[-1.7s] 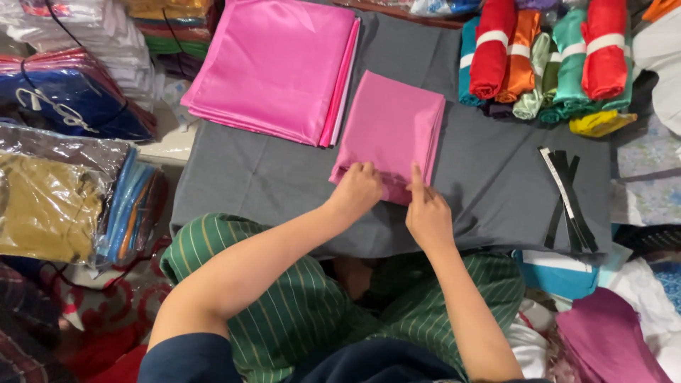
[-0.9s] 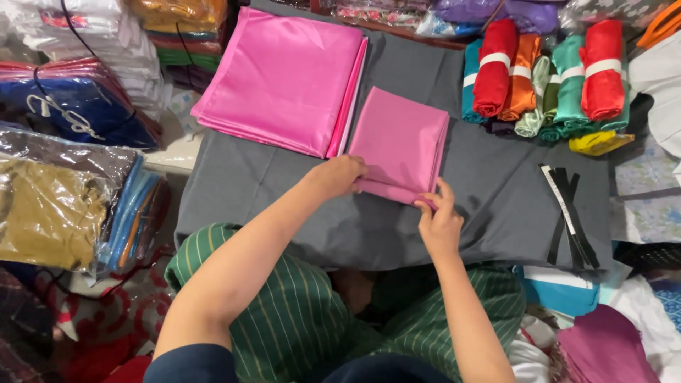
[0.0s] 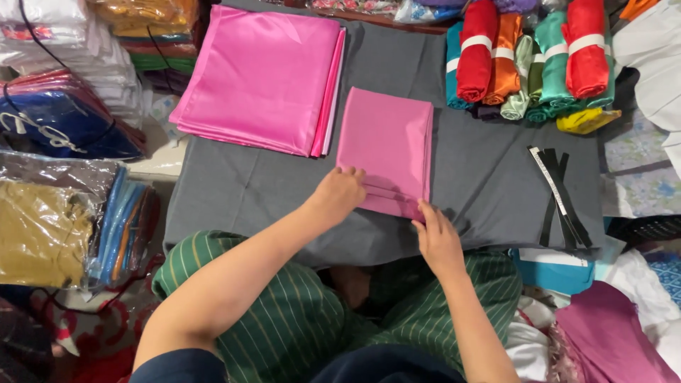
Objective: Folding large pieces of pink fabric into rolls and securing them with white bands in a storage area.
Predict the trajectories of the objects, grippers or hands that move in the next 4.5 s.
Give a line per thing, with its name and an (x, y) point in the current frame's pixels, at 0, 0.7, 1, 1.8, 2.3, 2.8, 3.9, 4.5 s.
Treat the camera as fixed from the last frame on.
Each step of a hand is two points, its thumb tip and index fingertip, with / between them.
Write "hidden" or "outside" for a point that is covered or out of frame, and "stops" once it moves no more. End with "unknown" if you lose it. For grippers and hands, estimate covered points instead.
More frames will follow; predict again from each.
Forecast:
dusty pink cloth: (384, 152) (384, 148) (384, 146) (388, 141) (388, 141) stops
left hand: (349, 201)/(354, 192) (359, 197)/(364, 201) (360, 195)/(363, 197) (365, 185)/(371, 173) (364, 180)/(369, 174) (367, 175)/(367, 173) (368, 161)/(354, 161) (353, 164)/(351, 152)
right hand: (413, 219)/(422, 197) (413, 217)/(420, 182) (413, 211)/(423, 179) (403, 190)/(411, 163) (397, 202)/(400, 172) (398, 185)/(415, 162) (409, 170)/(444, 153) (408, 166)/(446, 151)

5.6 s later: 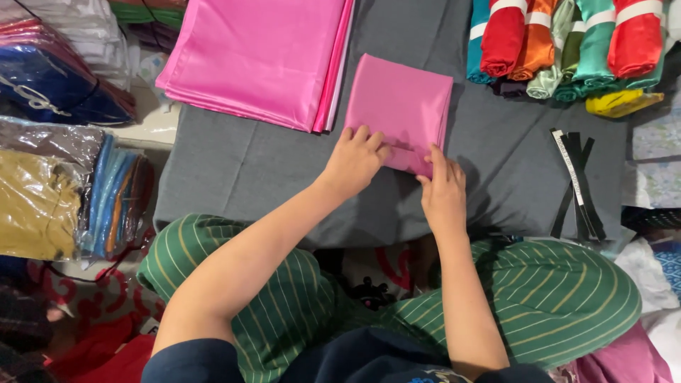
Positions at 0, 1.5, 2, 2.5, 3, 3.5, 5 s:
dusty pink cloth: (398, 114) (400, 108) (399, 110) (405, 102) (405, 107) (404, 104) (408, 90)
left hand: (377, 157)/(382, 150) (379, 127)/(381, 127) (392, 149)/(386, 132) (383, 127)/(386, 116) (396, 114)/(386, 112) (392, 107)/(394, 99) (400, 112)/(396, 94)
right hand: (419, 175)/(429, 148) (425, 155)/(421, 106) (436, 147)/(449, 104) (447, 118)/(464, 98) (449, 124)/(480, 104) (446, 114)/(482, 103) (419, 116)/(427, 85)

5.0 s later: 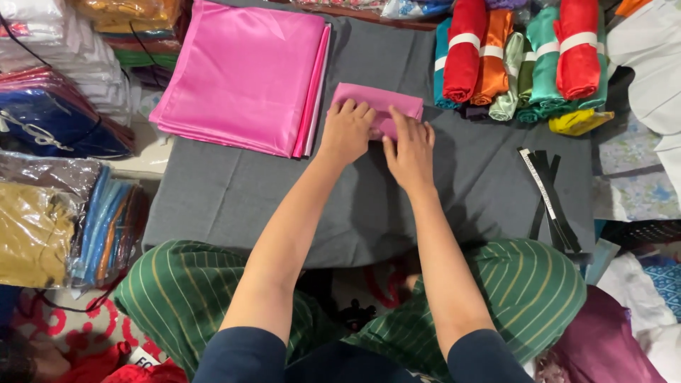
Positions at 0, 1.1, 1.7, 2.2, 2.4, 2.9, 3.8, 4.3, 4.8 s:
dusty pink cloth: (379, 113) (381, 108) (385, 103) (381, 98) (381, 99) (380, 89) (388, 195) (395, 189) (402, 157)
left hand: (374, 133)/(369, 117) (382, 127)/(372, 105) (390, 103)/(373, 89) (384, 100)/(381, 89) (385, 125)/(382, 84) (374, 94)/(381, 77) (415, 211)/(414, 190) (418, 226)/(413, 177) (407, 214)/(383, 177)
right hand: (388, 135)/(392, 107) (393, 115)/(406, 85) (390, 107)/(411, 76) (394, 91)/(413, 55) (390, 88)/(411, 56) (396, 107)/(416, 72) (378, 170)/(419, 88) (397, 121)/(432, 80) (402, 107)/(453, 84)

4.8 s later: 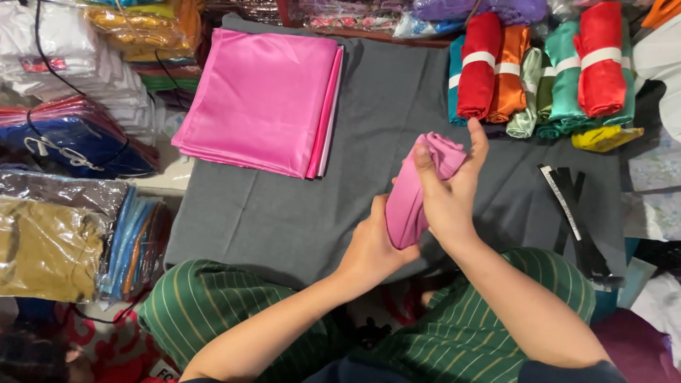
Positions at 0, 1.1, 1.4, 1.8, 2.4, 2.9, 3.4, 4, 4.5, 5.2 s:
dusty pink cloth: (417, 194) (430, 218) (426, 233) (365, 191) (351, 175) (370, 196) (384, 183) (385, 177) (375, 167) (361, 176)
white paper band with black back: hidden hidden hidden hidden (580, 217) (526, 168) (355, 150) (336, 170) (408, 188) (326, 206)
paper strip with printed label: (562, 203) (562, 203) (562, 203) (562, 203) (566, 202) (512, 179) stops
left hand: (422, 251)/(398, 211) (428, 259)/(406, 194) (416, 250)/(404, 217) (356, 205)/(351, 180) (336, 172)/(354, 170) (351, 184)/(375, 193) (370, 195)/(379, 173) (381, 207)/(306, 161) (368, 204)/(352, 158) (363, 191)/(344, 156)
right hand: (416, 147)/(469, 121) (399, 214)/(496, 129) (394, 247)/(472, 152) (574, 190)/(605, 166) (579, 224)/(603, 184) (528, 185)/(542, 120) (402, 190)/(424, 104) (381, 210)/(409, 108) (386, 195)/(458, 98) (369, 213)/(412, 145)

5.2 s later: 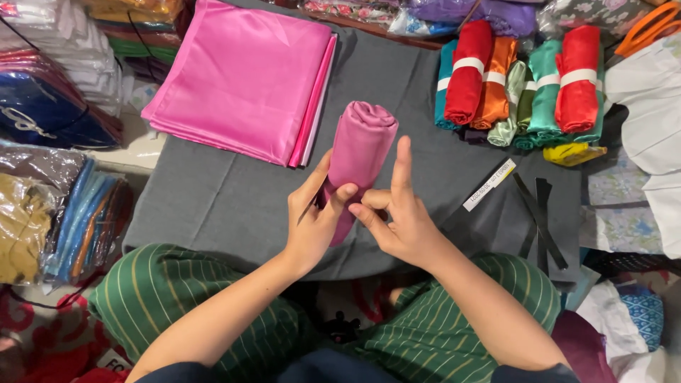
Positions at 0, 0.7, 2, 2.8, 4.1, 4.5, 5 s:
dusty pink cloth: (355, 170) (363, 171) (358, 160) (369, 190) (362, 184) (361, 189) (366, 204)
white paper band with black back: (317, 198) (334, 185) (352, 199) (366, 201) (362, 209) (364, 199) (358, 217)
left hand: (356, 185)/(338, 148) (361, 189)/(354, 146) (352, 192)/(336, 171) (359, 202)/(351, 191) (355, 195)/(357, 162) (354, 192)/(355, 170) (375, 225)/(371, 182)
right hand: (359, 208)/(410, 143) (379, 202)/(438, 134) (372, 218)/(426, 150) (388, 204)/(434, 134) (376, 210)/(431, 140) (381, 196)/(439, 127) (379, 227)/(419, 133)

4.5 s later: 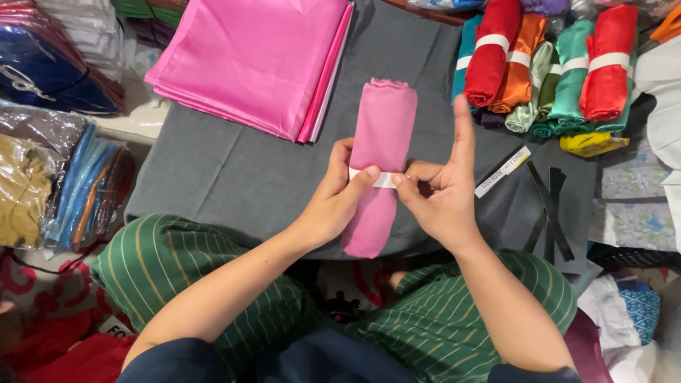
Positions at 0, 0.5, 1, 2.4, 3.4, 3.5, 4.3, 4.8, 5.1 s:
dusty pink cloth: (378, 168) (383, 183) (393, 196) (392, 209) (374, 183) (372, 175) (382, 186) (392, 195) (390, 193)
white paper band with black back: (380, 179) (374, 197) (381, 214) (387, 223) (372, 198) (370, 188) (379, 195) (390, 207) (387, 208)
piece of clear tape: hidden hidden hidden hidden hidden hidden (422, 203) (413, 214) (406, 212)
left hand: (371, 171)/(372, 148) (392, 205)/(389, 161) (403, 226)/(410, 184) (400, 229)/(400, 213) (385, 201)/(384, 183) (381, 193)/(381, 178) (392, 199)/(394, 183) (402, 216)/(405, 196) (396, 222)/(400, 187)
right hand: (398, 177)/(467, 105) (394, 208)/(444, 111) (398, 224)/(456, 129) (624, 131)/(670, 135) (586, 171)/(672, 160) (590, 175)/(645, 155) (434, 198)/(526, 116) (414, 210)/(491, 128) (410, 209)/(475, 134)

